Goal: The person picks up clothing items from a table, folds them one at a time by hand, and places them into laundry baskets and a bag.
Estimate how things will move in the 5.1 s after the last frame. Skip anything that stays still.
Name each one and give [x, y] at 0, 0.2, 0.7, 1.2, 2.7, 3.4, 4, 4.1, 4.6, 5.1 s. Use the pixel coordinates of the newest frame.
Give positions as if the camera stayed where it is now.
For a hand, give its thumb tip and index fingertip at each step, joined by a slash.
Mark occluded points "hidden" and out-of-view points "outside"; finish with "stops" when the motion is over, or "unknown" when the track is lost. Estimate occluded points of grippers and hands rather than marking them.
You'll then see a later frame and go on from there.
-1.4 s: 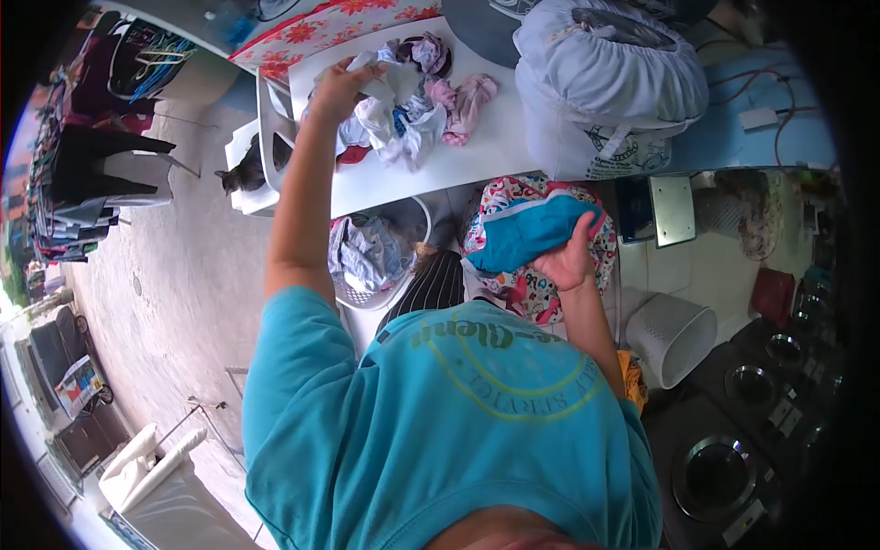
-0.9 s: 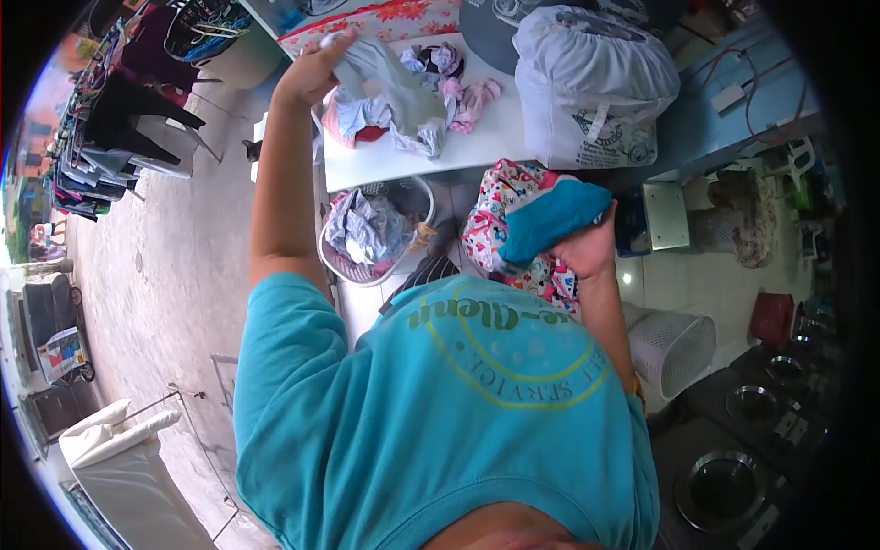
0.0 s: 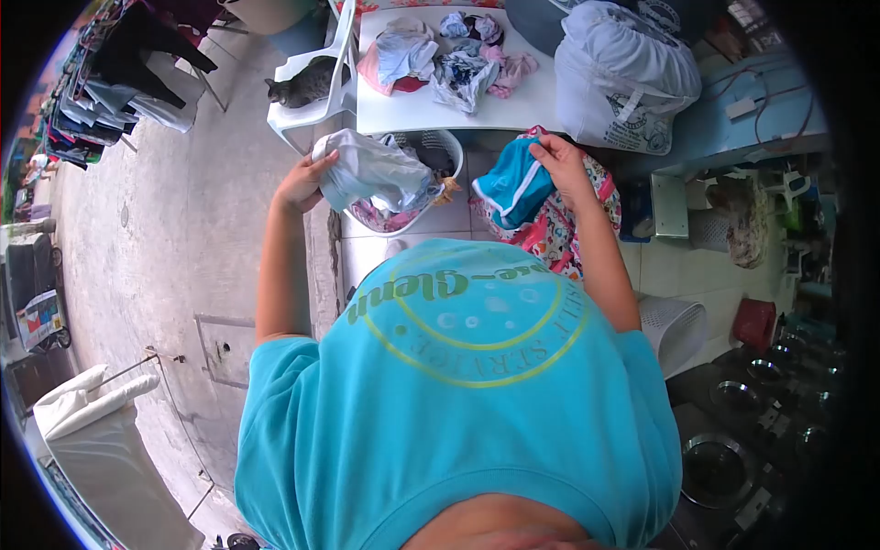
teal underwear with white trim: [516, 181] [483, 169] [435, 160] [408, 161] [407, 143] stops
pale blue-white garment: [374, 168] [332, 173] [286, 165] [287, 141] [410, 157] [426, 143] stops
light gray garment: [461, 81] [461, 81] [461, 81] [461, 81] [461, 81] [461, 81] [499, 19] [510, 2] outside [434, 12]
left hand: [337, 151]/[348, 149] [297, 161]/[320, 158] [261, 144]/[283, 143] [262, 112]/[296, 114] [397, 137]/[403, 138] [474, 129]/[473, 133] outside outside outside [464, 76]/[465, 73]
right hand: [533, 145]/[532, 149] [484, 127]/[479, 129] [406, 117]/[401, 116] [340, 127]/[356, 111] [541, 232]/[539, 235] [565, 222]/[566, 219] [552, 184]/[554, 179] [550, 177]/[553, 172] [542, 171]/[544, 167] [554, 173]/[557, 170]

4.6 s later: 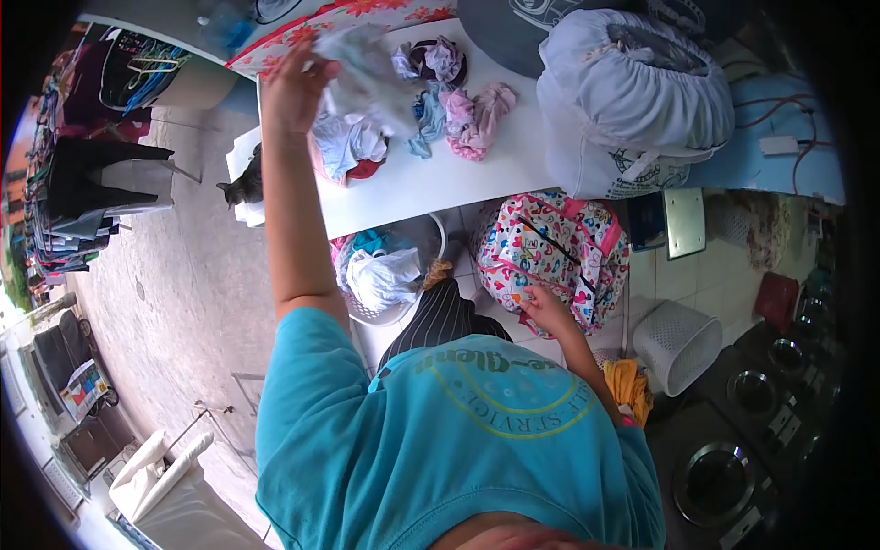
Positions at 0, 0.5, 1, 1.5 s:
small dusty blue garment: [426, 120] [426, 120] [426, 117] [508, 240]
left hand: [304, 48]/[315, 36] [424, 144]/[425, 138] [408, 147]/[407, 142] [487, 157]/[486, 155]
right hand: [521, 302]/[526, 288] [537, 294]/[543, 281] [518, 273]/[520, 257] [512, 251]/[516, 241]

